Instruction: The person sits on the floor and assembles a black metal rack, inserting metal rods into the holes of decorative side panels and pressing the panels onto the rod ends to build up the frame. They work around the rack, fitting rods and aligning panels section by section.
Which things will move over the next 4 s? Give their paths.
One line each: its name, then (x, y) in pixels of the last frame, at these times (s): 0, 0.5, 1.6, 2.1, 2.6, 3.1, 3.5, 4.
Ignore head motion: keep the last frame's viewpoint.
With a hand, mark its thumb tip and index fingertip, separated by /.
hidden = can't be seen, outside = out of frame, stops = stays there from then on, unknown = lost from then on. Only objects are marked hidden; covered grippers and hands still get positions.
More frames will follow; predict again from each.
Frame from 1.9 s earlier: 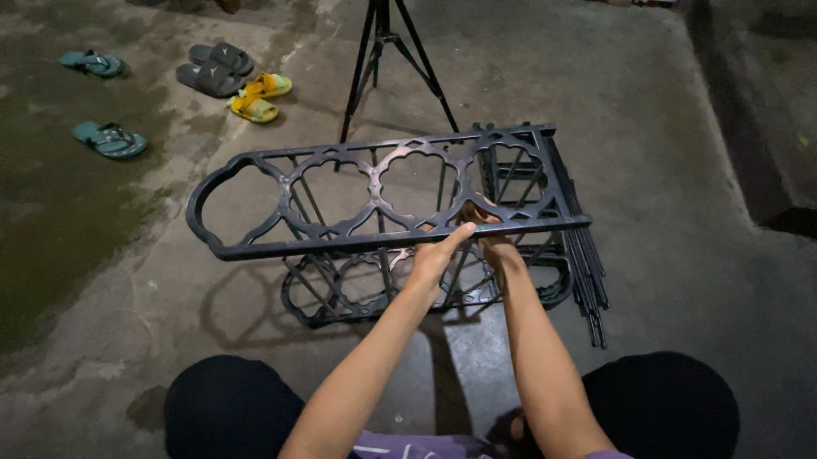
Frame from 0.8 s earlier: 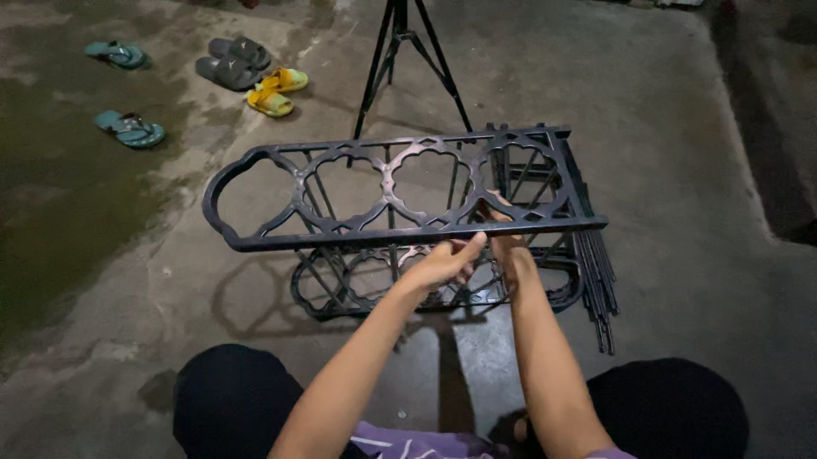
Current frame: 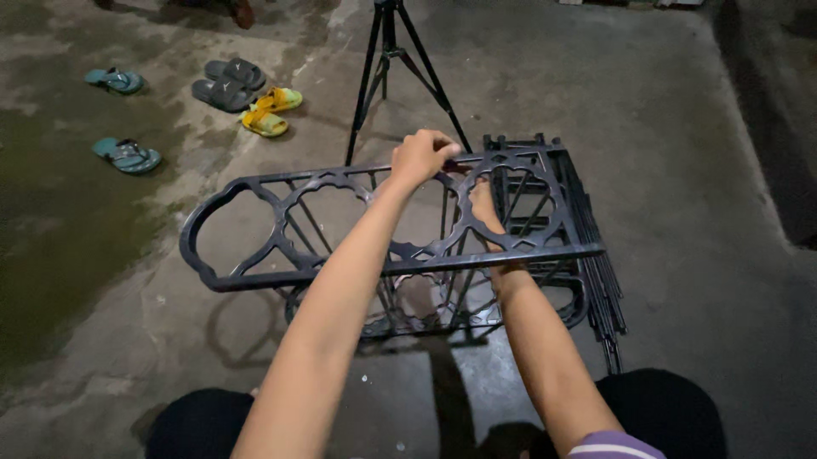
black rack with decorative side panels and metal rods: (403, 250) (406, 251) (397, 249) (404, 248) (344, 240) (349, 230) stops
left hand: (455, 152)/(449, 147) (458, 159)/(455, 153) (501, 234)/(489, 202) (480, 262)/(515, 236) (397, 254)/(426, 230) (467, 281)/(460, 268) (480, 267)/(481, 256) (487, 272)/(483, 262)
right hand: (472, 182)/(469, 168) (454, 181)/(460, 174) (493, 287)/(485, 275) (552, 209)/(565, 169) (488, 218)/(499, 184) (515, 212)/(514, 216) (493, 232)/(498, 233) (489, 239)/(491, 230)

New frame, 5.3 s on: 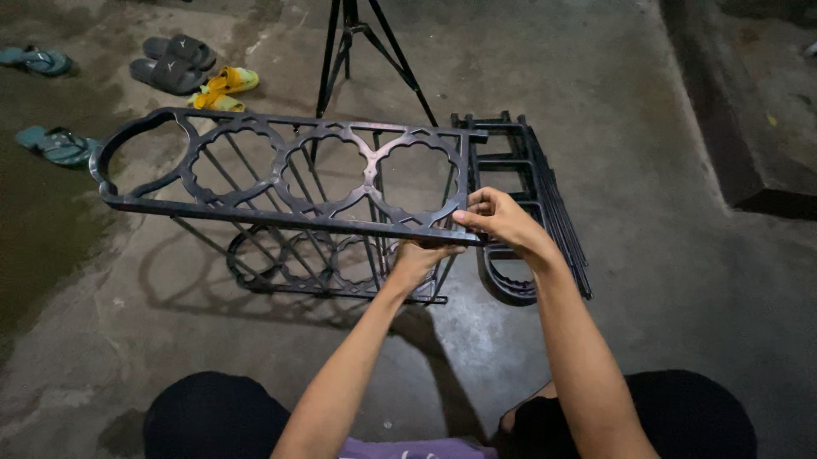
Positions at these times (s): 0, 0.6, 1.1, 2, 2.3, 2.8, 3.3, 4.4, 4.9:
left hand: (461, 249)/(456, 236) (452, 250)/(449, 238) (451, 209)/(453, 198) (452, 210)/(455, 203) (446, 198)/(449, 183) (457, 183)/(457, 170) (455, 183)/(454, 171) stops
right hand: (457, 216)/(464, 206) (454, 218)/(461, 205) (457, 217)/(468, 196) (457, 215)/(471, 169) (467, 205)/(473, 170) (467, 166)/(467, 166) (465, 168)/(467, 164) (469, 165)/(467, 171) (466, 167)/(465, 172)

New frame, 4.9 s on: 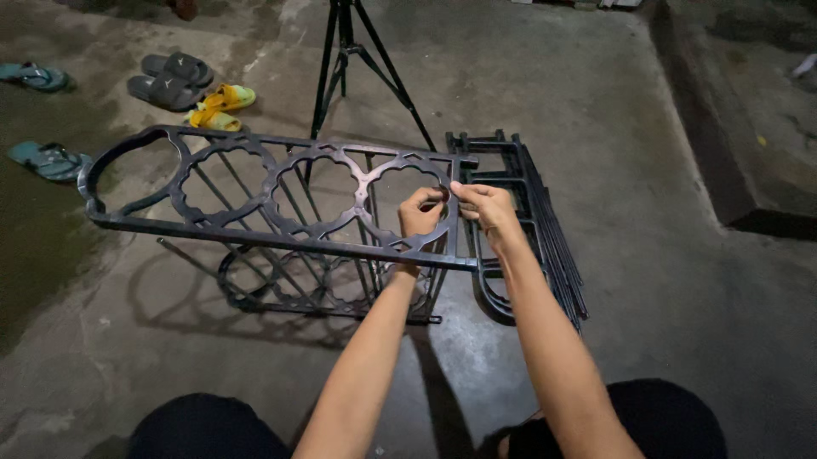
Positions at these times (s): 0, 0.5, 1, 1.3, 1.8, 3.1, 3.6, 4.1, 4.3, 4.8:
black rack with decorative side panels and metal rods: (303, 228) (305, 229) (307, 228) (307, 228) (285, 251) (308, 228) (334, 256) (345, 259) (347, 261) (355, 246)
left hand: (443, 200)/(441, 194) (440, 215)/(438, 196) (436, 275)/(430, 265) (441, 300)/(442, 275) (270, 261)/(250, 250) (328, 187)/(338, 168) (372, 224)/(376, 208) (352, 241)/(352, 225) (266, 234)/(246, 228) (249, 240)/(241, 241)
right hand: (454, 186)/(453, 190) (461, 185)/(457, 188) (468, 189)/(456, 189) (465, 186)/(457, 195) (346, 251)/(348, 200) (435, 224)/(441, 206) (441, 266)/(443, 255) (448, 266)/(450, 261) stops

